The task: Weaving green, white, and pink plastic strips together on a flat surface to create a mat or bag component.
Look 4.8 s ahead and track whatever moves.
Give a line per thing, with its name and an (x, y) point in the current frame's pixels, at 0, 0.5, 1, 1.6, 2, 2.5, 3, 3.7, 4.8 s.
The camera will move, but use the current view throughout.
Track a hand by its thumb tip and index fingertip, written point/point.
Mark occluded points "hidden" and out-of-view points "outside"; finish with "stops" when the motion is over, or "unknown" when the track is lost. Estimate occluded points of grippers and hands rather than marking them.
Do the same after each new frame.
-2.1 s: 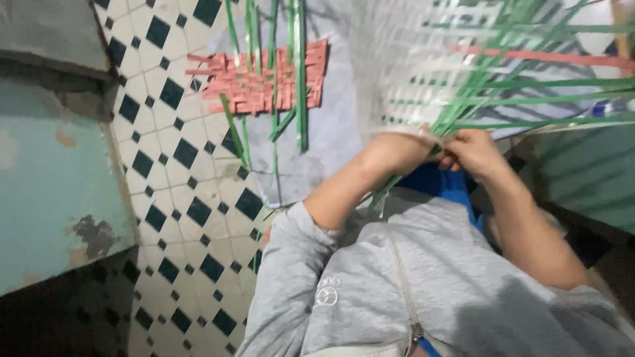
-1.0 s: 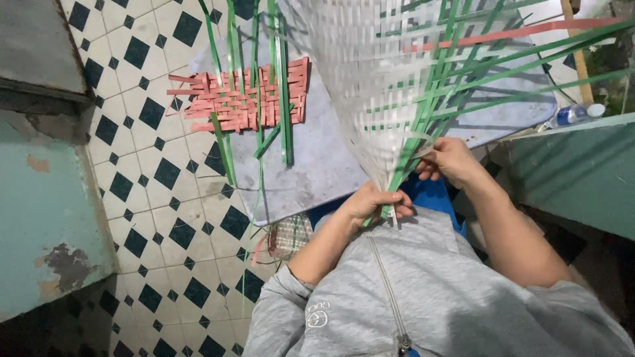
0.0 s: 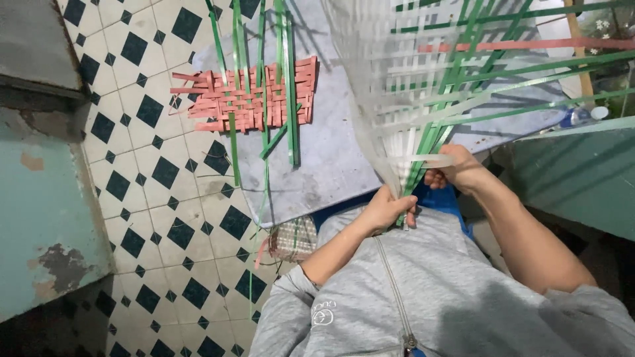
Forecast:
white and green woven strip panel: (407, 74) (412, 74) (413, 80) (447, 71) (398, 75) (390, 80) (383, 83) (388, 79) (393, 86)
left hand: (420, 202)/(419, 214) (419, 203)/(415, 217) (405, 210)/(400, 223) (387, 173)/(385, 161) (335, 179)/(332, 152) (370, 188)/(363, 182) (385, 189)/(381, 203) (378, 186)/(367, 169) (382, 190)/(365, 167)
right hand: (426, 161)/(431, 168) (421, 160)/(425, 170) (455, 132)/(454, 132) (457, 129)/(457, 113) (410, 170)/(409, 155) (415, 161)/(419, 150) (423, 143)/(427, 131) (425, 169)/(424, 170) (408, 154)/(410, 142)

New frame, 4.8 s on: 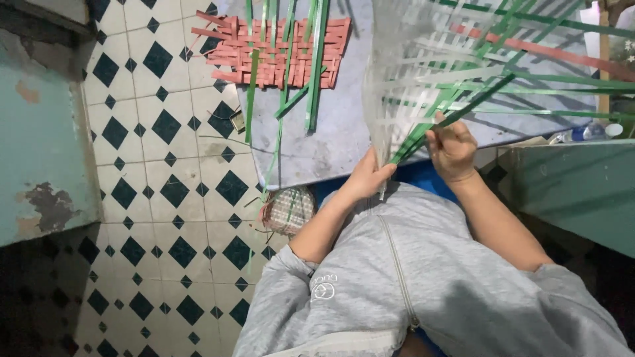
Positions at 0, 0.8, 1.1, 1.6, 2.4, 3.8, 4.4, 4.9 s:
white and green woven strip panel: (429, 58) (431, 57) (430, 58) (428, 59) (430, 54) (426, 50) (429, 45) (412, 40)
left hand: (398, 163)/(383, 140) (395, 162)/(387, 144) (395, 163)/(389, 149) (396, 163)/(391, 151) (397, 162)/(384, 148) (425, 161)/(439, 126) (416, 130)/(434, 126) (416, 155)/(416, 147)
right hand: (429, 132)/(434, 120) (422, 134)/(446, 106) (451, 128)/(474, 96) (417, 139)/(471, 89) (455, 200)/(430, 168) (449, 126)/(468, 104) (445, 119)/(461, 91) (443, 113)/(452, 106)

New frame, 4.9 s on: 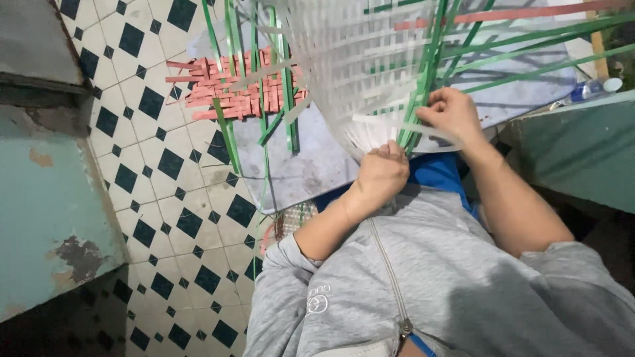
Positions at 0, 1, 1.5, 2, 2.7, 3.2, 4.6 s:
left hand: (399, 162)/(398, 153) (395, 156)/(396, 153) (398, 158)/(399, 158) (417, 145)/(417, 130) (420, 143)/(434, 116) (419, 161)/(426, 117) (408, 158)/(427, 121)
right hand: (418, 115)/(427, 105) (418, 121)/(421, 125) (414, 128)/(416, 130) (445, 117)/(444, 108) (448, 118)/(447, 114) (440, 121)/(448, 98) (445, 124)/(450, 108)

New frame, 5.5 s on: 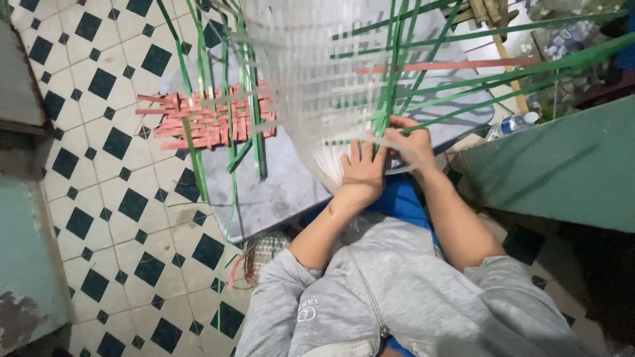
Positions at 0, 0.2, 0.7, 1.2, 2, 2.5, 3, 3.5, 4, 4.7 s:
white and green woven strip panel: (332, 79) (321, 81) (324, 78) (372, 74) (379, 60) (353, 54) (351, 71) (354, 81) (359, 75) (359, 69)
left hand: (379, 178)/(384, 144) (390, 180)/(381, 139) (375, 179)/(383, 142) (361, 176)/(377, 156) (320, 138)/(340, 124) (301, 138)/(319, 117) (314, 157)/(338, 143) (343, 164)/(343, 127) (352, 155)/(340, 114) (349, 147)/(342, 107)
right hand: (387, 133)/(389, 119) (373, 125)/(382, 115) (386, 127)/(390, 119) (395, 165)/(407, 150) (453, 155)/(428, 128) (366, 150)/(353, 123) (373, 165)/(358, 133) (370, 162)/(362, 138) (377, 148)/(363, 120) (379, 144)/(353, 113)

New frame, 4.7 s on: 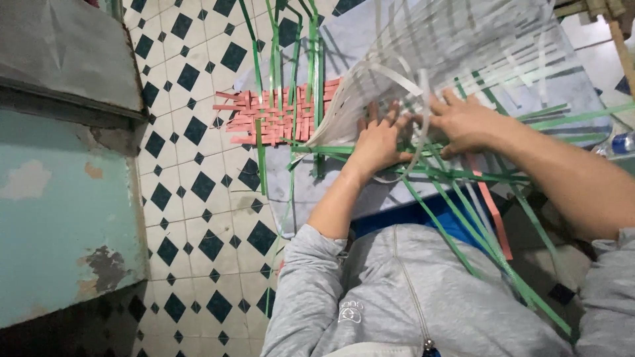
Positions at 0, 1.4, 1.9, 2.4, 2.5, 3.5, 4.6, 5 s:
left hand: (411, 158)/(407, 115) (414, 161)/(405, 115) (416, 160)/(406, 114) (412, 157)/(405, 113) (410, 168)/(408, 114) (419, 161)/(408, 115) (438, 151)/(425, 103) (423, 168)/(420, 131)
right hand: (445, 157)/(420, 121) (509, 132)/(454, 108) (511, 138)/(452, 108) (467, 143)/(444, 100) (467, 146)/(443, 101) (492, 155)/(446, 108) (485, 142)/(452, 106) (487, 142)/(451, 105)

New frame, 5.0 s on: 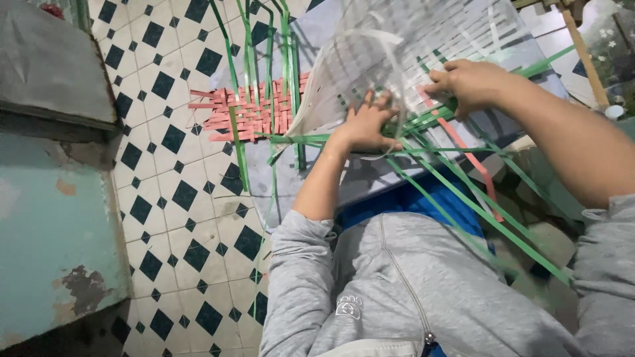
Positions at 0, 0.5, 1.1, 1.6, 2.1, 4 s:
white and green woven strip panel: (399, 60) (396, 61) (397, 59) (400, 62) (388, 68) (404, 68)
left hand: (402, 149)/(396, 115) (402, 149)/(399, 112) (398, 145)/(393, 106) (397, 144)/(395, 105) (378, 120)/(380, 96) (347, 144)/(357, 150)
right hand: (461, 121)/(424, 88) (457, 121)/(420, 87) (458, 116)/(407, 76) (458, 113)/(410, 73) (457, 115)/(411, 75) (427, 128)/(419, 129)

